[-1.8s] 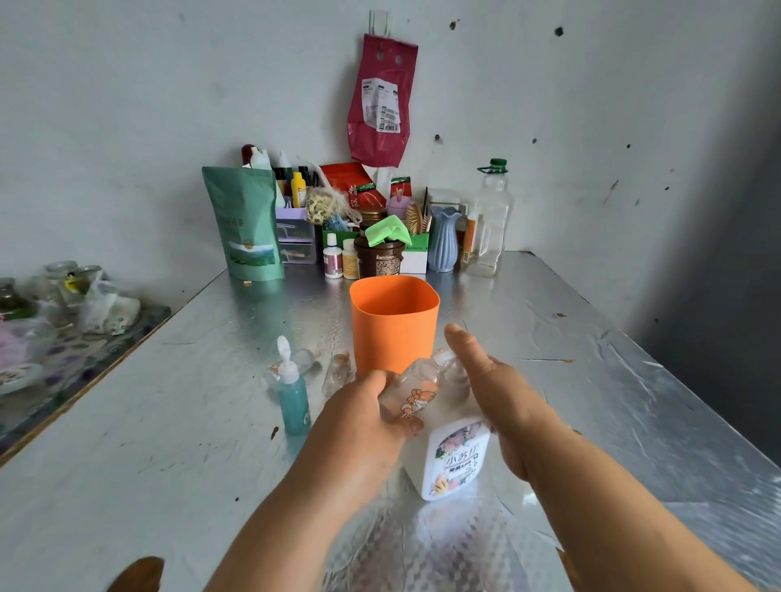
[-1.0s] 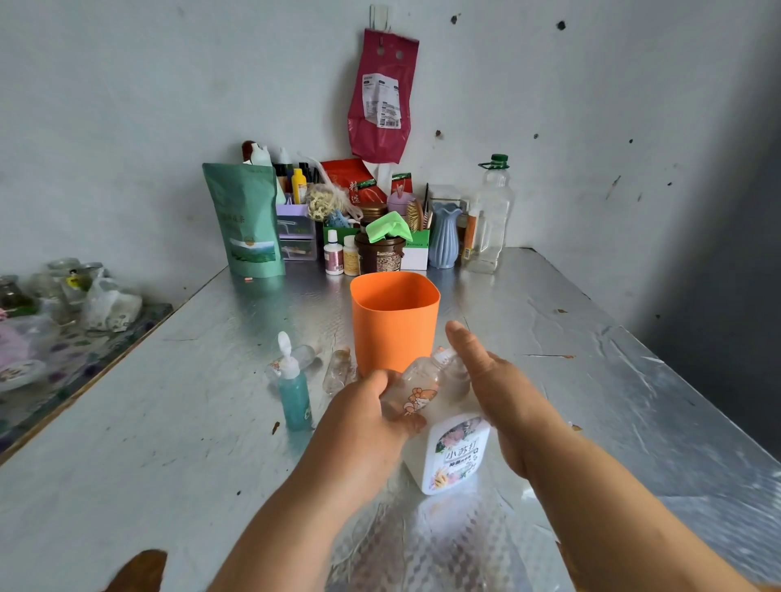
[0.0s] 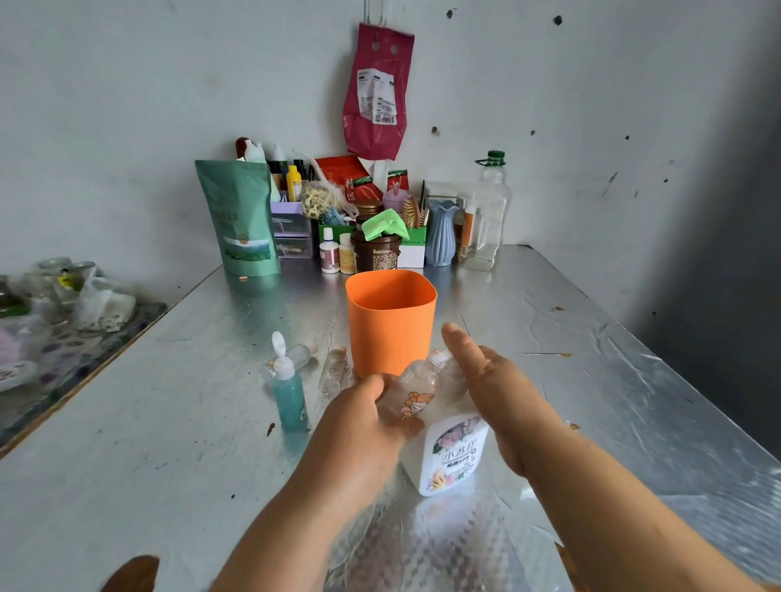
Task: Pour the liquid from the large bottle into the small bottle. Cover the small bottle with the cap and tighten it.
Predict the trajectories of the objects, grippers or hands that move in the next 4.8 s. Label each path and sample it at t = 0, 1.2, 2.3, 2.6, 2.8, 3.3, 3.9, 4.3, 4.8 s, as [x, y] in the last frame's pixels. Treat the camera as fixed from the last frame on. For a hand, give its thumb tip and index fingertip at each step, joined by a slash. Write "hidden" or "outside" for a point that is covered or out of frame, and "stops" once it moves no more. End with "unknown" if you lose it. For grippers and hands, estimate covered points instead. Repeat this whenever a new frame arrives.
small clear bottle with orange cartoon sticker: [409, 393] [403, 387] [384, 391] [374, 399] [368, 403] [406, 439] [421, 444] [414, 422] [375, 410]
large white pump bottle with floral label: [444, 433] [447, 433] [439, 414] [431, 393] [428, 382] stops
small white pump cap with tube: hidden hidden [531, 463] [531, 463] [531, 463] [531, 463] [535, 447] [557, 394] [496, 396]
left hand: [423, 414]/[415, 390] [416, 418]/[415, 395] [398, 420]/[400, 393] [394, 425]/[387, 399] [391, 434]/[383, 406] [426, 476]/[423, 438] [439, 482]/[437, 445] [437, 459]/[431, 422] [397, 437]/[386, 401]
right hand: [446, 321]/[437, 368] [471, 359]/[437, 378] [406, 431]/[477, 365] [403, 406]/[468, 350] [404, 395]/[468, 343] [536, 415]/[547, 404] [519, 446]/[529, 447] [522, 378]/[530, 379] [464, 381]/[474, 358]

